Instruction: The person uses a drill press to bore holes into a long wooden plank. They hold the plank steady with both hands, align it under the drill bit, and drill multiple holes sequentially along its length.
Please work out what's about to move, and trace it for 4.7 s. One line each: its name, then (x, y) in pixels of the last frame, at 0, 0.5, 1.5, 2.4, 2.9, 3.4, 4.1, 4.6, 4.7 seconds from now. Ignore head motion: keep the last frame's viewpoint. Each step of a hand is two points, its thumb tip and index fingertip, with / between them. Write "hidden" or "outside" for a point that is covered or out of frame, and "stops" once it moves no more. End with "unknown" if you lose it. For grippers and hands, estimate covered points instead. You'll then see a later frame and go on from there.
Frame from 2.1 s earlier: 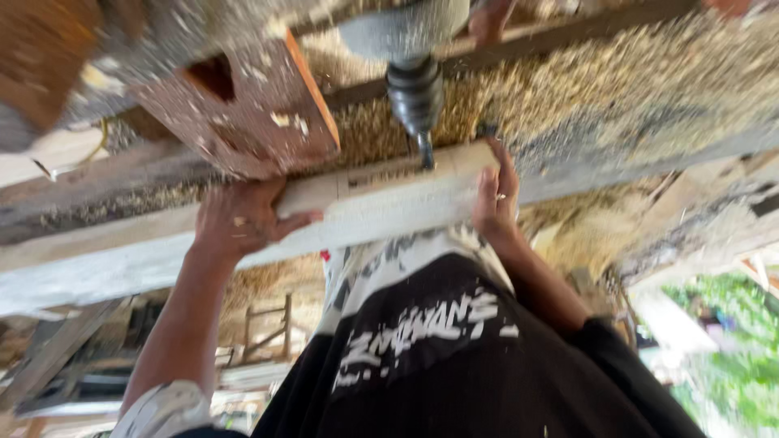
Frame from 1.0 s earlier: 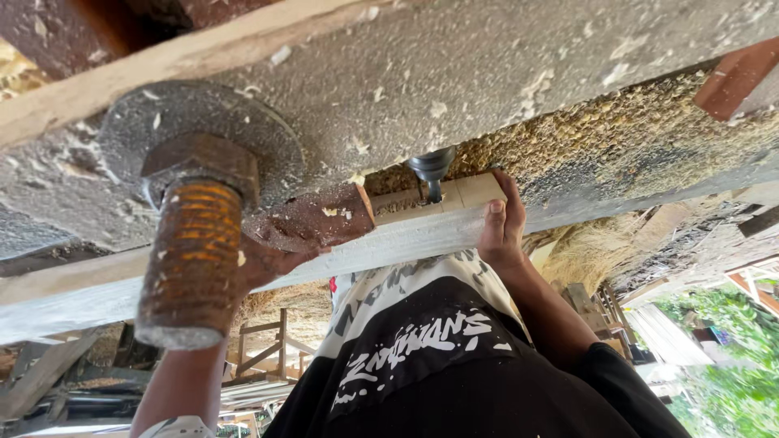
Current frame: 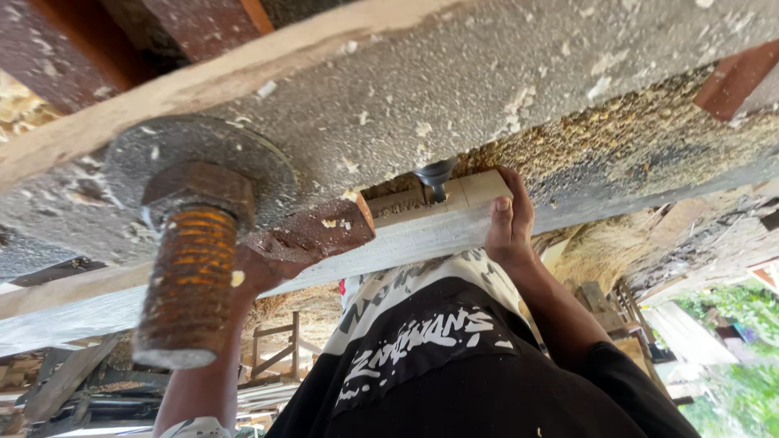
long pale wooden plank: (341, 264) (338, 265) (334, 258) (326, 270) stops
left hand: (314, 239)/(265, 206) (303, 257)/(254, 240) (327, 247)/(296, 203) (345, 254)/(299, 242) (345, 258)/(302, 240) (349, 259)/(306, 242) (351, 256)/(308, 245) stops
right hand: (504, 197)/(493, 169) (505, 195)/(494, 167) (501, 191)/(491, 159) (496, 208)/(485, 177) (497, 207)/(486, 178) (497, 211)/(488, 183) (497, 213)/(486, 186) (499, 207)/(489, 179) (499, 208)/(490, 180)

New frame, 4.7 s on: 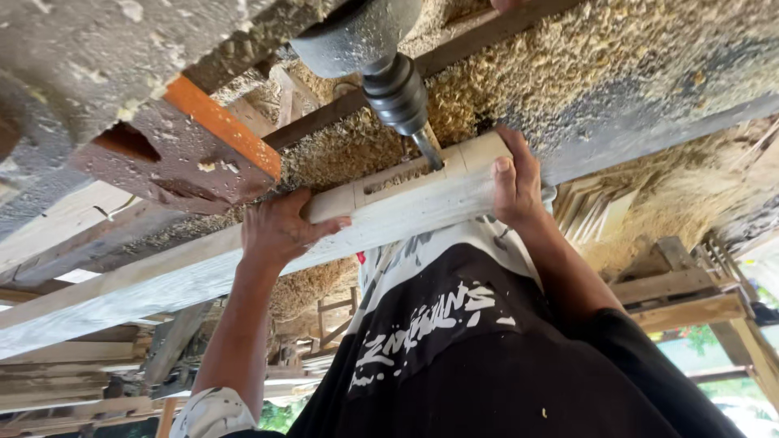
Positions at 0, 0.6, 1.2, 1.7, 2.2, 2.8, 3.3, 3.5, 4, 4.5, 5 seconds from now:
left hand: (350, 227)/(311, 222) (349, 225)/(308, 191) (347, 226)/(317, 226) (346, 225)/(314, 234) (344, 221)/(304, 216) (337, 212)/(307, 222) (350, 220)/(312, 197) (358, 217)/(316, 213) (351, 216)/(307, 188) (332, 211)/(306, 215) (345, 211)/(306, 189)
right hand: (504, 164)/(498, 135) (511, 155)/(500, 127) (511, 153)/(499, 124) (511, 144)/(501, 114) (510, 147)/(497, 118) (511, 118)/(496, 92) (518, 147)/(504, 114) (517, 147)/(508, 119) (519, 133)/(509, 104) (507, 127)/(492, 101) (508, 141)/(497, 105)

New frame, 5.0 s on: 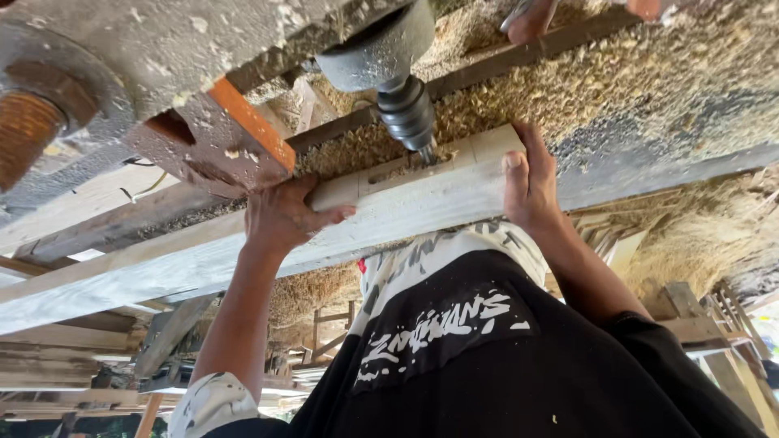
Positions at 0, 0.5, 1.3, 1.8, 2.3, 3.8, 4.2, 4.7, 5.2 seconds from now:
long pale wooden plank: (331, 237) (342, 249) (346, 248) (326, 237) (339, 250) (350, 248) (345, 243) (335, 235) (350, 242)
left hand: (356, 216)/(320, 194) (369, 232)/(330, 220) (364, 233)/(325, 223) (345, 218)/(317, 200) (361, 231)/(330, 209) (371, 231)/(327, 227) (369, 225)/(328, 214) (353, 213)/(318, 197) (373, 227)/(332, 213)
right hand: (515, 162)/(508, 128) (518, 188)/(510, 158) (523, 180)/(511, 156) (511, 152)/(499, 124) (509, 171)/(508, 140) (529, 175)/(522, 147) (531, 163)/(521, 134) (519, 149)/(510, 119) (532, 179)/(526, 147)

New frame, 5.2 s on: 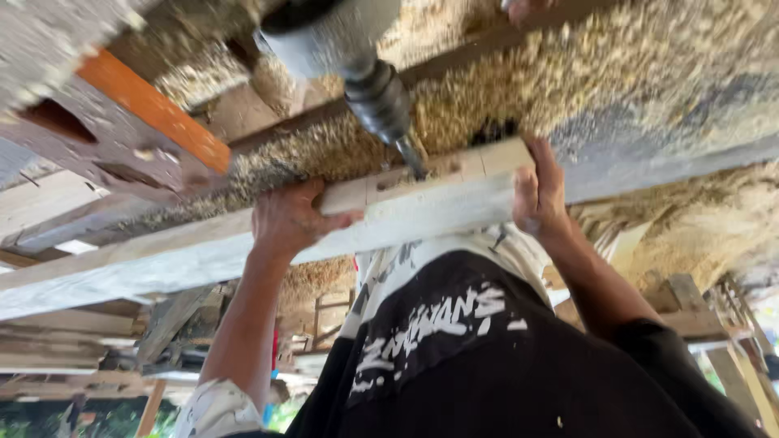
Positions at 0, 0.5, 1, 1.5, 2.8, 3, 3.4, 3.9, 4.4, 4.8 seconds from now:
long pale wooden plank: (338, 238) (335, 241) (328, 234) (321, 230) (332, 245) (331, 244) (323, 241) (326, 242) (337, 240) (339, 238)
left hand: (363, 222)/(321, 209) (362, 221)/(323, 211) (352, 207)/(319, 187) (345, 206)/(306, 197) (356, 228)/(320, 215) (354, 227)/(313, 220) (348, 215)/(308, 201) (351, 219)/(320, 204) (362, 221)/(322, 213) (363, 218)/(320, 212)
right hand: (526, 170)/(521, 135) (530, 157)/(520, 129) (523, 131)/(516, 105) (516, 148)/(508, 123) (516, 172)/(506, 144) (515, 170)/(507, 138) (515, 149)/(505, 115) (516, 154)/(510, 111) (520, 168)/(513, 140) (527, 158)/(518, 128)

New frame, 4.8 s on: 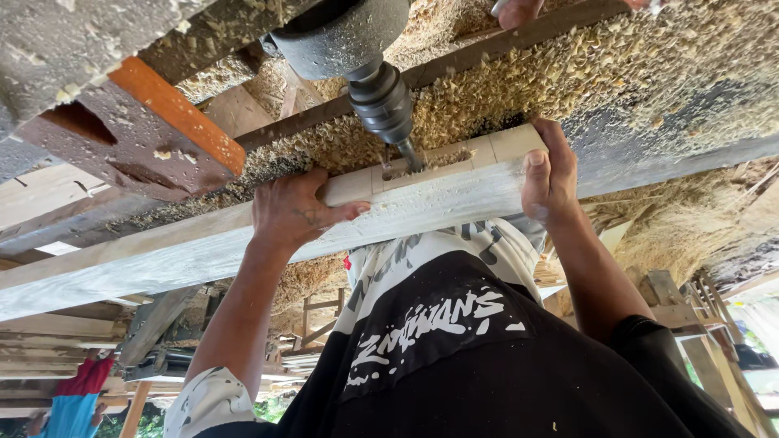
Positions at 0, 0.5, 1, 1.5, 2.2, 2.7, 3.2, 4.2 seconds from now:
long pale wooden plank: (346, 234) (337, 230) (331, 218) (341, 226) (349, 231) (350, 228) (347, 224) (360, 236)
left hand: (370, 213)/(325, 207) (365, 206)/(323, 193) (354, 192)/(314, 172) (366, 203)/(327, 168) (372, 211)/(334, 199) (373, 211)/(328, 205) (369, 202)/(328, 188) (379, 216)/(338, 206)
right hand: (538, 154)/(527, 123) (538, 138)/(523, 112) (530, 117)/(519, 93) (531, 143)/(524, 109) (537, 155)/(530, 124) (542, 149)/(528, 126) (552, 130)/(537, 103) (544, 165)/(532, 135)

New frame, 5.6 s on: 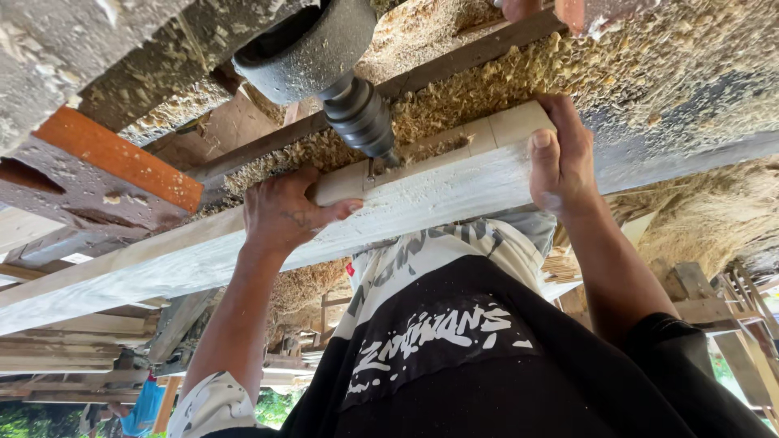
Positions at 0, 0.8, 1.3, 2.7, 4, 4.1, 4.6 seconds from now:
long pale wooden plank: (341, 232) (340, 228) (337, 233) (332, 219) (312, 222) (309, 220) (298, 222)
left hand: (362, 207)/(323, 193) (367, 211)/(326, 199) (361, 213)/(321, 204) (245, 209)/(231, 212) (210, 194)/(220, 213) (206, 197)/(219, 212) (186, 207)/(207, 213)
right hand: (545, 132)/(534, 107) (543, 150)/(531, 117) (538, 158)/(527, 127) (564, 96)/(546, 74) (535, 136)/(523, 105) (535, 127)/(526, 90) (503, 134)/(500, 90)

